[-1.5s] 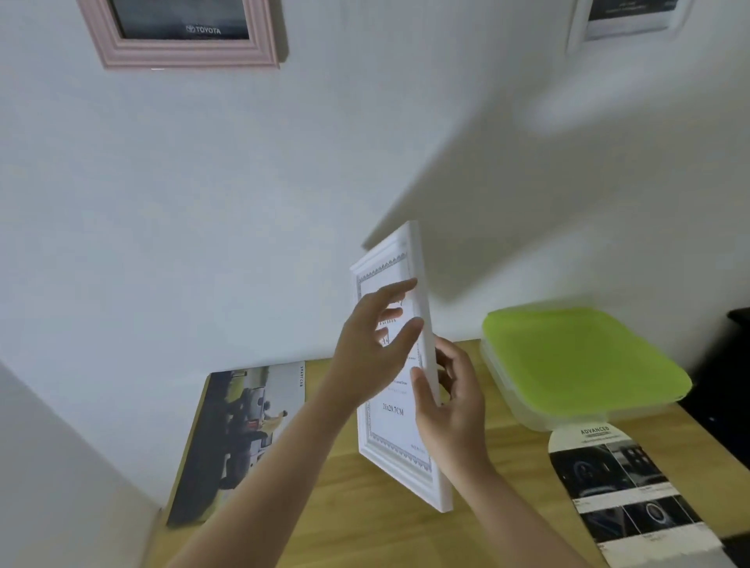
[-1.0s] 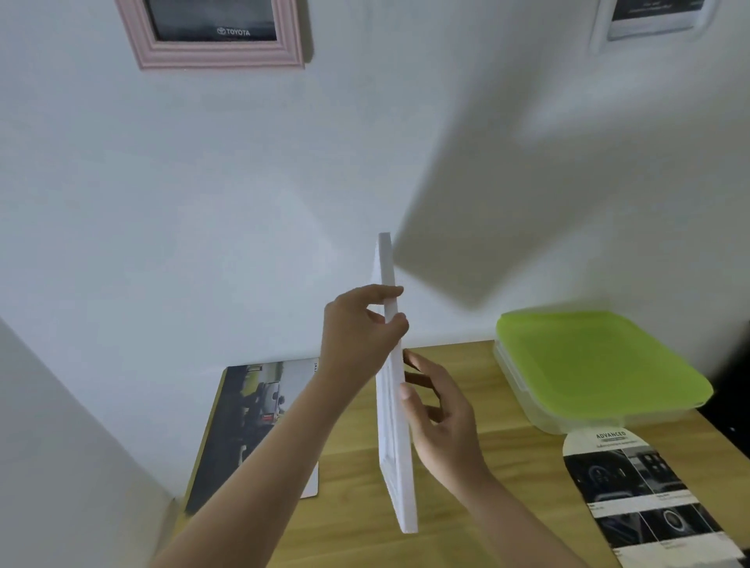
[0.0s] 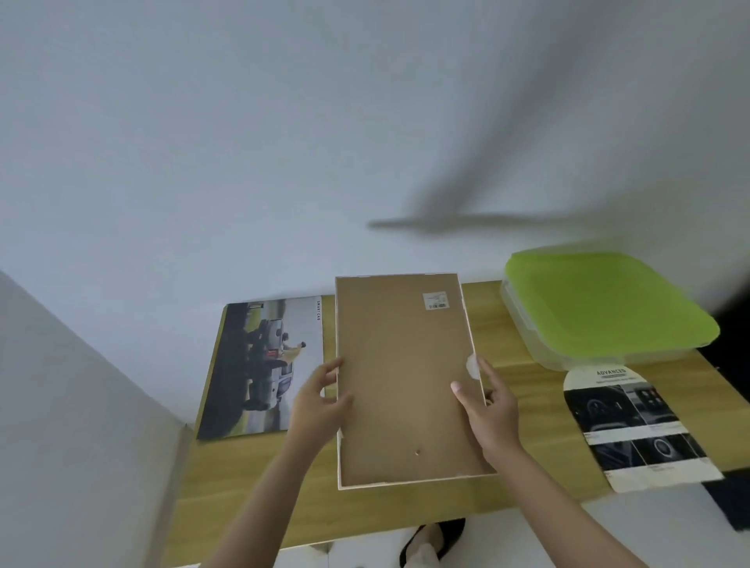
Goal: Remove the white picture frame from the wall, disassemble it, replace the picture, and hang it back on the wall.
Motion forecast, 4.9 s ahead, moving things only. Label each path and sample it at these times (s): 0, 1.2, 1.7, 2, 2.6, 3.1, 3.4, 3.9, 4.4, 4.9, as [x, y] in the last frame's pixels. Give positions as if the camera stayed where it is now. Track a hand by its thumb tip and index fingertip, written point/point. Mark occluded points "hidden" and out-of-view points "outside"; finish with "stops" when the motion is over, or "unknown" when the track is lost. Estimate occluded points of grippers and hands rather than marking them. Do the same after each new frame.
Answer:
white picture frame: [405, 377] [393, 388] [383, 384] [381, 382] [380, 375] stops
brown backing board: [405, 377] [394, 387] [383, 382] [381, 381] [381, 377] [382, 373] [381, 375] [384, 370] [384, 369] [413, 349]
left hand: [351, 393]/[346, 357] [384, 469]/[339, 402] [362, 460]/[328, 418] [360, 457]/[325, 417] [360, 460]/[326, 417] [361, 458]/[326, 404] [360, 459]/[328, 405] [359, 460]/[331, 406] [356, 456]/[335, 406] [395, 431]/[369, 383]
right hand: [454, 382]/[476, 354] [426, 403]/[441, 376] [412, 408]/[430, 371] [409, 408]/[425, 372] [418, 406]/[428, 370] [421, 403]/[428, 367] [422, 412]/[429, 366] [427, 409]/[437, 364] [429, 406]/[436, 362] [463, 379]/[468, 342]

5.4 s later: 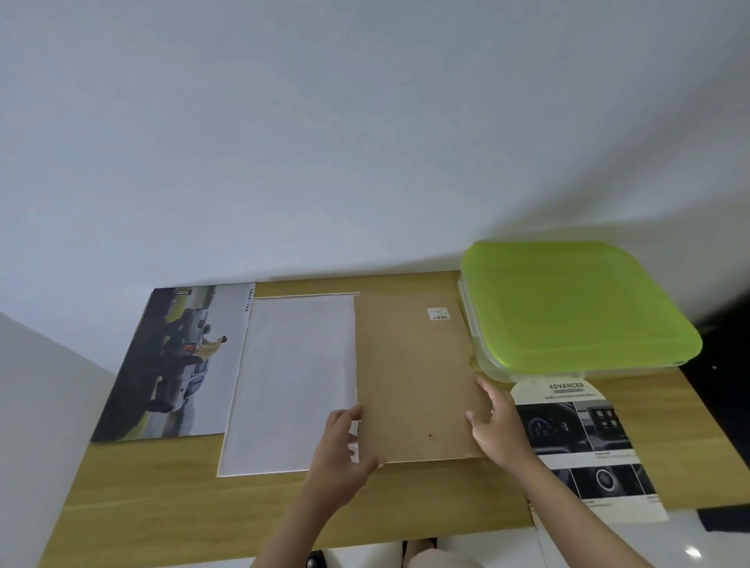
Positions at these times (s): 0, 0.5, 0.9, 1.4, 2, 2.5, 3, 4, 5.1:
brown backing board: [416, 375] [423, 370] [423, 368] [420, 366] [422, 359] stops
white certificate sheet: [294, 381] [294, 381] [294, 381] [294, 381] [294, 381] [294, 381] [301, 361] [298, 361] [304, 336]
left hand: [385, 457]/[369, 406] [398, 455]/[376, 410] [409, 451]/[378, 406] [408, 444]/[376, 405] [389, 431]/[377, 399] [250, 421]/[231, 397] [256, 418]/[235, 370] [256, 424]/[234, 367] [230, 403]/[228, 362]
right hand: [467, 413]/[476, 376] [470, 412]/[477, 383] [467, 418]/[472, 389] [462, 423]/[471, 392] [451, 425]/[458, 395] [342, 392]/[354, 361] [334, 349]/[346, 331] [322, 330]/[336, 295] [357, 343]/[357, 302]

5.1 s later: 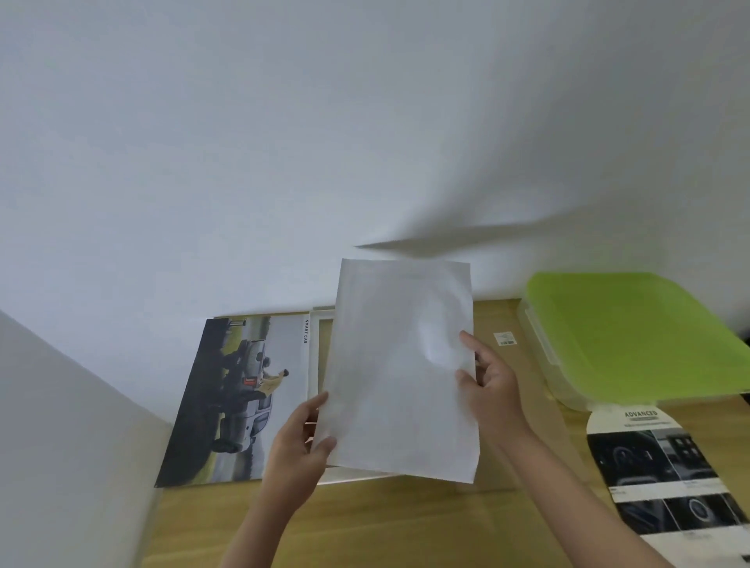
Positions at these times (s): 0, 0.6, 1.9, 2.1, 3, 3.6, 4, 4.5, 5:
white certificate sheet: [401, 369] [476, 439] [637, 505] [626, 495] [588, 471] [594, 467] [639, 459] stops
double-sided car picture: [244, 396] [244, 396] [244, 396] [244, 396] [244, 396] [244, 396] [244, 396] [244, 396] [263, 399]
left hand: [331, 440]/[331, 396] [378, 446]/[401, 418] [644, 507]/[605, 465] [639, 497]/[602, 455] [625, 479]/[589, 440] [641, 481]/[600, 436] [538, 460]/[523, 427] [264, 446]/[255, 427] [213, 435]/[191, 412]
right hand: [458, 376]/[458, 335] [601, 410]/[615, 391] outside outside outside outside [642, 470]/[640, 453] [384, 408]/[382, 396] [294, 341]/[298, 320]

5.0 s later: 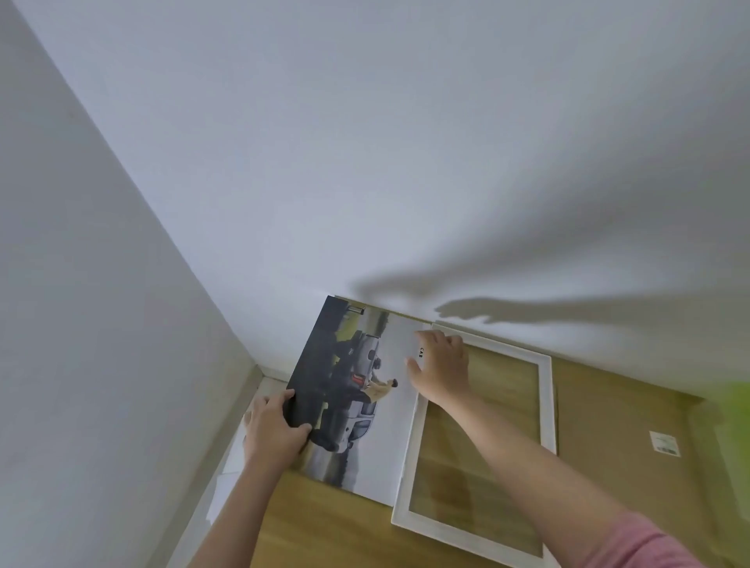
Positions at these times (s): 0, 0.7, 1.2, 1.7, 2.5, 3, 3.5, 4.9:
brown backing board: [633, 468] [633, 468] [633, 468] [633, 468] [633, 468] [633, 468] [633, 468] [628, 513]
double-sided car picture: [357, 396] [358, 399] [350, 395] [350, 370] [479, 442] [480, 440] [484, 441] [478, 438]
left hand: [310, 424]/[294, 391] [313, 423]/[292, 391] [308, 422]/[291, 393] [278, 381]/[277, 360] [414, 461]/[414, 429] [416, 467]/[418, 431] [419, 465]/[420, 431] outside
right hand: [411, 354]/[418, 331] [397, 359]/[417, 336] [403, 355]/[410, 321] [403, 323]/[418, 301] [530, 399]/[547, 378] [529, 402]/[544, 387] [538, 400]/[552, 385] outside

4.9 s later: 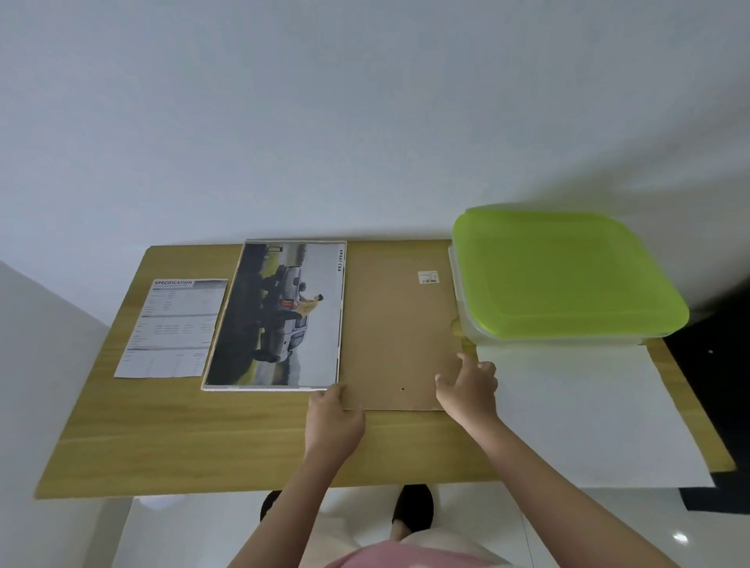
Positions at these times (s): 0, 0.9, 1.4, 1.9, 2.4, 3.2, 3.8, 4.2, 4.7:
brown backing board: [401, 330] [353, 318] [268, 308] [265, 306] [268, 308] [272, 308] stops
left hand: [359, 406]/[343, 383] [303, 393]/[289, 362] [214, 375]/[205, 352] [211, 371]/[205, 350] [209, 368]/[211, 355] [221, 371]/[225, 329] stops
right hand: [440, 375]/[459, 356] [407, 357]/[422, 336] [323, 340]/[344, 320] [313, 338]/[336, 317] [309, 350]/[334, 327] [310, 349]/[331, 310] [299, 360]/[330, 300] [301, 363]/[337, 294] [297, 326]/[332, 263]

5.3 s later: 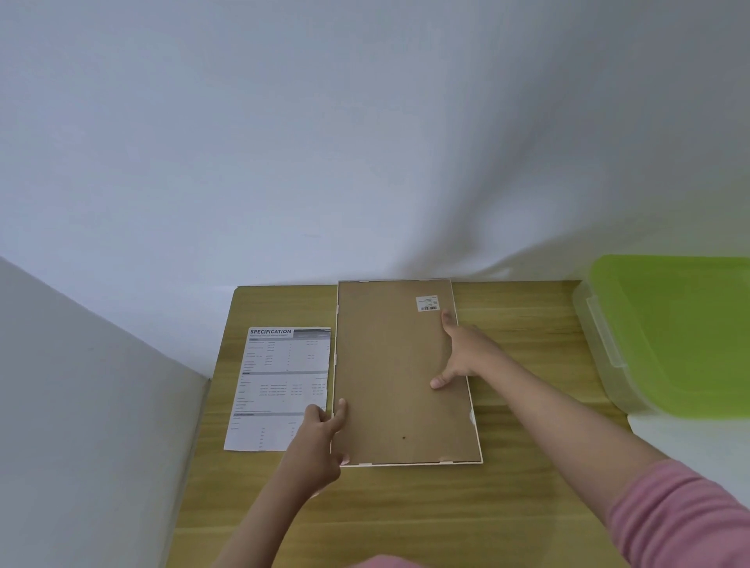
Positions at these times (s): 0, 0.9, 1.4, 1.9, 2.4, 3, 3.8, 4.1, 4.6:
white picture frame: [401, 371] [408, 381] [429, 322] [433, 275] [471, 274] [468, 274] [577, 194] outside outside
brown backing board: [401, 370] [408, 382] [430, 330] [442, 287] hidden hidden hidden hidden hidden
double-sided car picture: hidden hidden hidden hidden [492, 337] [474, 326] [656, 214] outside hidden
left hand: [350, 452]/[344, 390] [342, 441]/[343, 402] [349, 394]/[344, 354] [347, 387]/[348, 336] [443, 451]/[474, 396] [471, 443]/[495, 385] [425, 271]/[449, 194] [540, 123]/outside outside
right hand: [426, 392]/[444, 307] [437, 377]/[464, 346] [474, 341]/[506, 304] [482, 283]/[515, 245] [558, 321]/[663, 138] [533, 314]/[674, 218] outside outside unknown

